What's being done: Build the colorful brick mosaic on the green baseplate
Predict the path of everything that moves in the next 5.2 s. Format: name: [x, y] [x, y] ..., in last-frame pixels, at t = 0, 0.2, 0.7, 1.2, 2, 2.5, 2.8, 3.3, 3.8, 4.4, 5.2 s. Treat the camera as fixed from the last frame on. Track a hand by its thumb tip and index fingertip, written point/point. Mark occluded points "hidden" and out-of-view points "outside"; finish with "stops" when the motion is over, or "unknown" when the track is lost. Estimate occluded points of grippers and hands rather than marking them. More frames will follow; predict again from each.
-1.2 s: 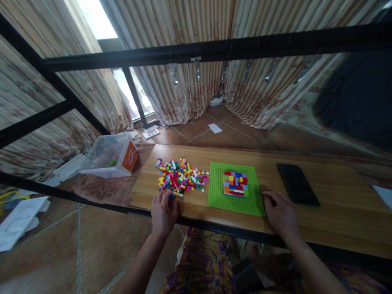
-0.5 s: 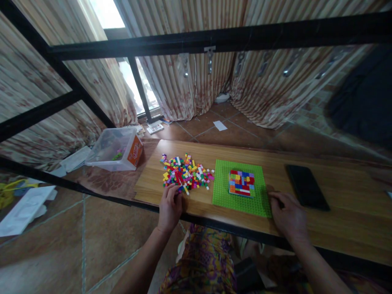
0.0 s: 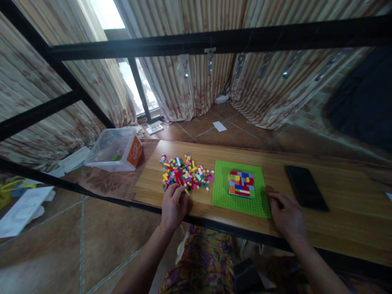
dark purple brick: hidden hidden hidden [217, 186] [230, 184] [237, 179] [241, 179] hidden hidden [238, 180] [238, 180]
left hand: [185, 195]/[187, 189] [190, 192]/[191, 188] [189, 188]/[191, 185] [219, 190]/[220, 190] [236, 186]/[240, 183] [237, 182]/[244, 180] [244, 180]/[249, 181] [245, 179]/[247, 182] [245, 182]/[247, 182] [226, 188]/[232, 180] [203, 199]/[207, 195]

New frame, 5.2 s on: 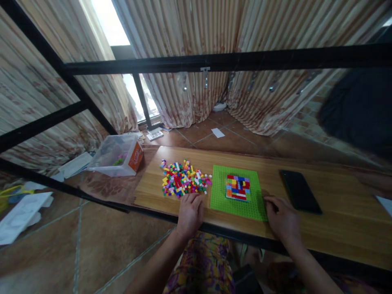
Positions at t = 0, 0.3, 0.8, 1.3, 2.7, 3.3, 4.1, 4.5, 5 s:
left hand: [201, 203]/[205, 199] [197, 199]/[201, 196] [192, 184]/[194, 179] [197, 181]/[200, 178] [237, 180]/[242, 183] [235, 180]/[239, 180] [209, 184]/[212, 182] [184, 189]/[187, 185] [202, 181]/[198, 181]

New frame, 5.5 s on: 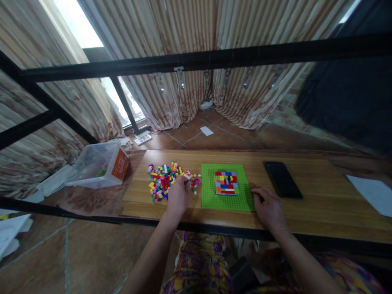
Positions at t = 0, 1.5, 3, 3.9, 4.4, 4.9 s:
small green brick: [189, 180] [225, 178] hidden hidden hidden hidden
left hand: [188, 184]/[189, 184] [224, 179]/[231, 178] [227, 178]/[230, 180] [223, 174]/[222, 167] [225, 175]/[227, 172] [221, 176]/[224, 171]

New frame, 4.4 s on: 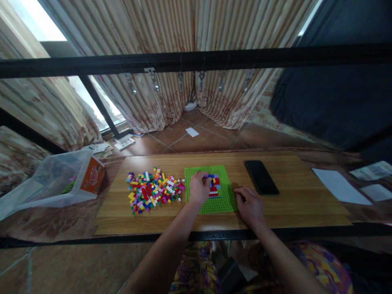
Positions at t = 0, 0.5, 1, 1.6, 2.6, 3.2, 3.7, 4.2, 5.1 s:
white brick: hidden hidden hidden hidden [195, 190] [202, 187] [202, 184] [202, 183] hidden
left hand: [209, 179]/[210, 175] [204, 180]/[207, 175] [174, 208]/[176, 199] [169, 200]/[172, 192] [192, 191]/[196, 193] [198, 189]/[204, 190] [202, 186]/[206, 187] [202, 189]/[201, 182] [205, 182]/[202, 179]
right hand: [239, 194]/[234, 194] [239, 194]/[234, 194] [229, 197]/[230, 188] [228, 191]/[226, 184] stops

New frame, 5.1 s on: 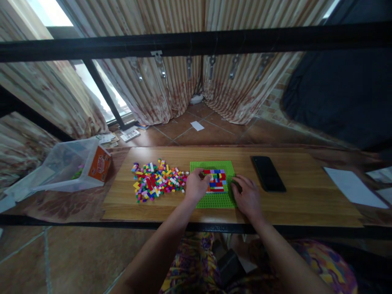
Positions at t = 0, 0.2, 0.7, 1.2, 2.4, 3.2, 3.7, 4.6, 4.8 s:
pink, purple and yellow brick cluster: [135, 167] [135, 167] [135, 167] [135, 167] [136, 169] [135, 171] [156, 188] [174, 200] [182, 210]
left hand: [209, 175]/[206, 172] [209, 175]/[206, 171] [192, 190]/[193, 183] [139, 192]/[137, 187] [139, 174]/[143, 172] [137, 169]/[140, 169] [149, 187]/[156, 177] [168, 190]/[170, 207] [181, 199]/[179, 214]
right hand: [233, 184]/[231, 179] [233, 185]/[231, 179] [233, 186]/[232, 181] [233, 187]/[233, 181] [234, 186]/[232, 181] [233, 186]/[232, 181] [234, 186]/[232, 181] [233, 187]/[231, 182] [192, 210]/[189, 200]

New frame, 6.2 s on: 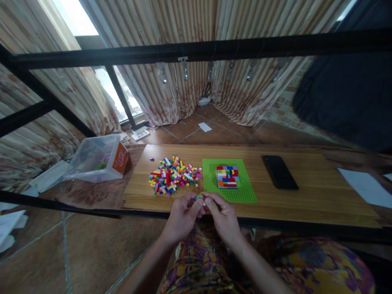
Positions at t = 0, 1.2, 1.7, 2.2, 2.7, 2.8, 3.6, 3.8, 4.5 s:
pink, purple and yellow brick cluster: [200, 198] [191, 193] [186, 188] hidden hidden hidden hidden hidden hidden
long red brick: [156, 175] [156, 175] [156, 175] [156, 175] [156, 175] [155, 174] [203, 185] [210, 188] [179, 190]
left hand: [204, 200]/[203, 206] [191, 191]/[190, 189] [185, 193]/[186, 183] [184, 192]/[186, 183] [169, 183]/[164, 176] [170, 181]/[166, 174] [201, 188]/[204, 179] [206, 193]/[210, 184] [175, 196]/[179, 189]
right hand: [206, 200]/[200, 196] [193, 189]/[191, 190] [191, 186]/[188, 185] [195, 188]/[192, 185] [197, 198]/[192, 197] [197, 198]/[192, 197] [212, 187]/[208, 182] [212, 191]/[209, 185] [189, 192]/[186, 193]

